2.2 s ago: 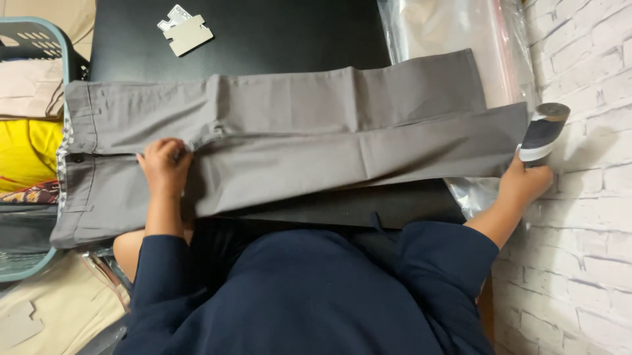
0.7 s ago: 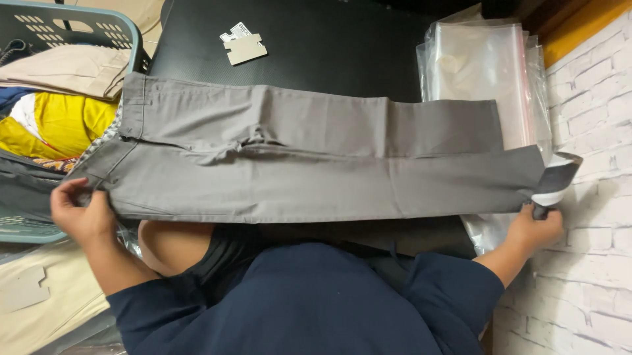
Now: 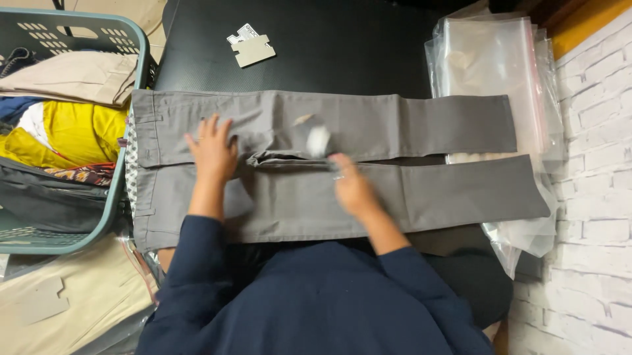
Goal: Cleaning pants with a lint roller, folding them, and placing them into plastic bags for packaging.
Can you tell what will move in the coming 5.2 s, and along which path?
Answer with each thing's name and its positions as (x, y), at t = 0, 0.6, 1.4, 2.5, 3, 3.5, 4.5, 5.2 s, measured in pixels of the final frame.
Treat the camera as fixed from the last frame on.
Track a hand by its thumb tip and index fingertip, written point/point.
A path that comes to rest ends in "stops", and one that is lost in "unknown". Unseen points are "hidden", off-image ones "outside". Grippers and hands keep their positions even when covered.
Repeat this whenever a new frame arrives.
lint roller with gray handle: (319, 145) (427, 113) (311, 141) (357, 116) (455, 121) (441, 118) (327, 159) (358, 164)
right hand: (345, 181)/(337, 160) (409, 139)/(415, 126) (340, 168)/(329, 162) (354, 159)/(358, 145) (415, 138)/(430, 128) (419, 137)/(429, 133) (349, 193)/(348, 184) (376, 201)/(376, 189)

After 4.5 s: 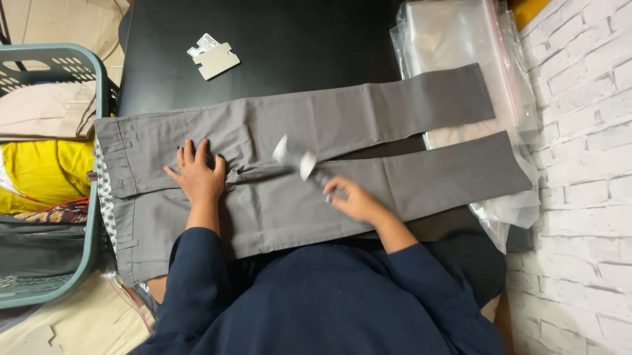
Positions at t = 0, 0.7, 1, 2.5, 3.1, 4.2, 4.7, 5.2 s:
gray pants: (282, 170) (282, 170) (282, 170) (282, 170) (285, 164) (291, 137) (281, 122) (281, 122)
lint roller with gray handle: (307, 166) (339, 165) (438, 142) (322, 168) (348, 147) (474, 55) (363, 134) (303, 153)
left hand: (218, 159)/(206, 142) (217, 161)/(207, 145) (215, 162)/(205, 147) (210, 164)/(200, 151) (239, 159)/(226, 149) (234, 139)/(226, 129) (251, 183)/(238, 154) (249, 179)/(232, 152)
right hand: (334, 196)/(332, 188) (362, 199)/(360, 188) (407, 176)/(414, 168) (352, 201)/(347, 195) (370, 190)/(362, 177) (458, 111)/(455, 101) (376, 175)/(371, 175) (333, 192)/(321, 185)

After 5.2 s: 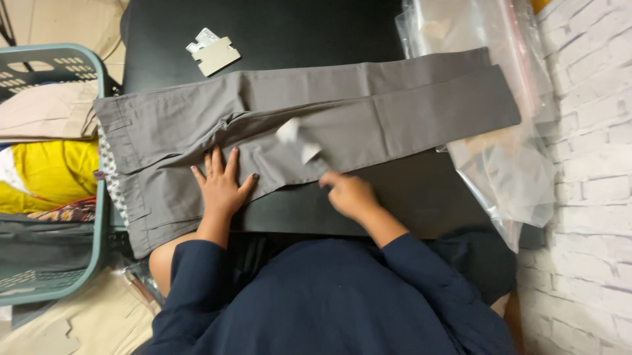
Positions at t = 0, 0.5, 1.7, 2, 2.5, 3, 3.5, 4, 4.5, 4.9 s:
lint roller with gray handle: (308, 151) (292, 170) (333, 145) (402, 117) (449, 131) (414, 143) (369, 156) (324, 185) (325, 177) (448, 139)
left hand: (254, 178)/(236, 151) (254, 177)/(236, 149) (249, 174)/(234, 150) (249, 173)/(234, 149) (249, 172)/(235, 148) (250, 173)/(235, 149) (263, 203)/(239, 159) (228, 212)/(231, 195) (165, 213)/(163, 206) (155, 212)/(154, 207)
right hand: (339, 190)/(327, 184) (332, 199)/(320, 194) (355, 180)/(349, 172) (376, 166)/(379, 157) (416, 172)/(424, 163) (403, 187)/(407, 175) (380, 201)/(378, 194) (361, 218)/(352, 212) (359, 215)/(351, 212) (414, 182)/(416, 172)

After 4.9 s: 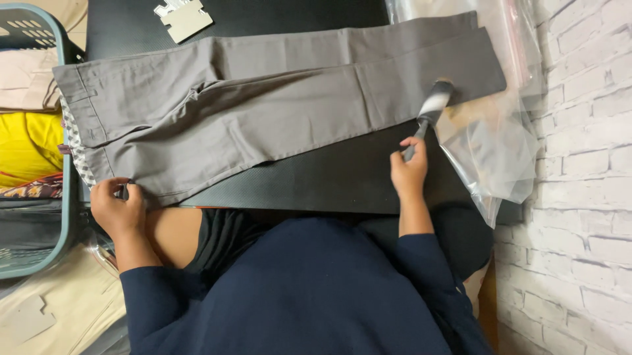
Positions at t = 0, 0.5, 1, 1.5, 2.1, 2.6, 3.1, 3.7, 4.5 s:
gray pants: (259, 88) (262, 87) (264, 88) (263, 89) (249, 138) (244, 139) (261, 138) (260, 137) (245, 143)
lint roller with gray handle: (431, 110) (402, 106) (301, 153) (438, 94) (434, 65) outside (442, 61) (430, 24) (487, 51)
left hand: (126, 187)/(124, 181) (127, 184)/(118, 182) (127, 184)/(111, 185) (99, 196)/(99, 194) (108, 225)/(96, 222) (6, 164)/outside (111, 206)/(99, 209) (117, 200)/(97, 212) (50, 206)/(24, 204)
right hand: (395, 156)/(397, 146) (388, 155)/(387, 139) (335, 182)/(320, 179) (421, 132)/(428, 138) (418, 99)/(428, 100) (416, 42)/(424, 33) (418, 103)/(422, 110) (405, 84)/(414, 79) (443, 112)/(454, 101)

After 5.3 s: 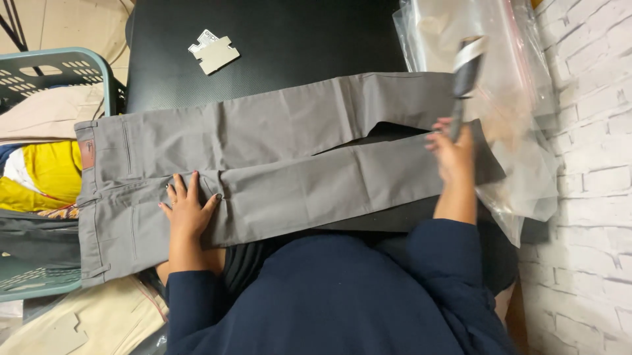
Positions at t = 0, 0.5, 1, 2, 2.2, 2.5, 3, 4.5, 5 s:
lint roller with gray handle: (464, 80) (465, 68) (284, 136) (390, 102) (269, 134) (372, 95) (320, 103) (357, 103) (415, 119)
left hand: (217, 198)/(195, 174) (215, 196)/(193, 174) (237, 159)/(230, 139) (239, 160)/(221, 137) stops
right hand: (436, 134)/(444, 120) (432, 111)/(445, 103) (317, 171)/(308, 151) (358, 124)/(363, 112) (297, 165)/(291, 157) (353, 128)/(355, 119) (326, 146)/(327, 130) (350, 154)/(350, 140) (387, 161)/(391, 148)

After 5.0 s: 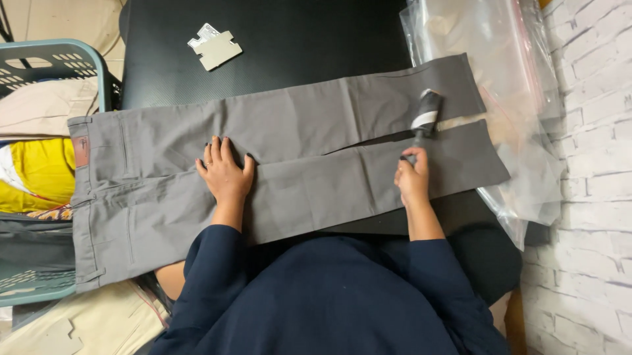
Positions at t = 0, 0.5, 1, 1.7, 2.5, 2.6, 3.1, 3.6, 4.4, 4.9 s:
gray pants: (276, 161) (276, 161) (276, 161) (276, 161) (276, 161) (283, 163) (284, 162) (283, 131) (283, 130) (277, 128)
lint roller with gray handle: (424, 124) (375, 129) (333, 159) (348, 144) (409, 122) (418, 117) (394, 101) (395, 54) (384, 78) (362, 134)
left hand: (247, 159)/(226, 140) (246, 160)/(228, 141) (247, 160)/(228, 142) (247, 160)/(229, 142) (258, 169)/(253, 163) (267, 171)/(258, 169) (243, 177)/(228, 186) (233, 148)/(214, 152) (234, 145)/(216, 149) (256, 173)/(240, 146)
right hand: (395, 166)/(399, 153) (381, 182)/(379, 163) (357, 202)/(355, 183) (364, 194)/(363, 171) (403, 167)/(415, 148) (414, 160)/(421, 148) (408, 138)/(416, 125) (405, 97)/(415, 83) (393, 123)/(401, 105) (377, 168)/(376, 160)

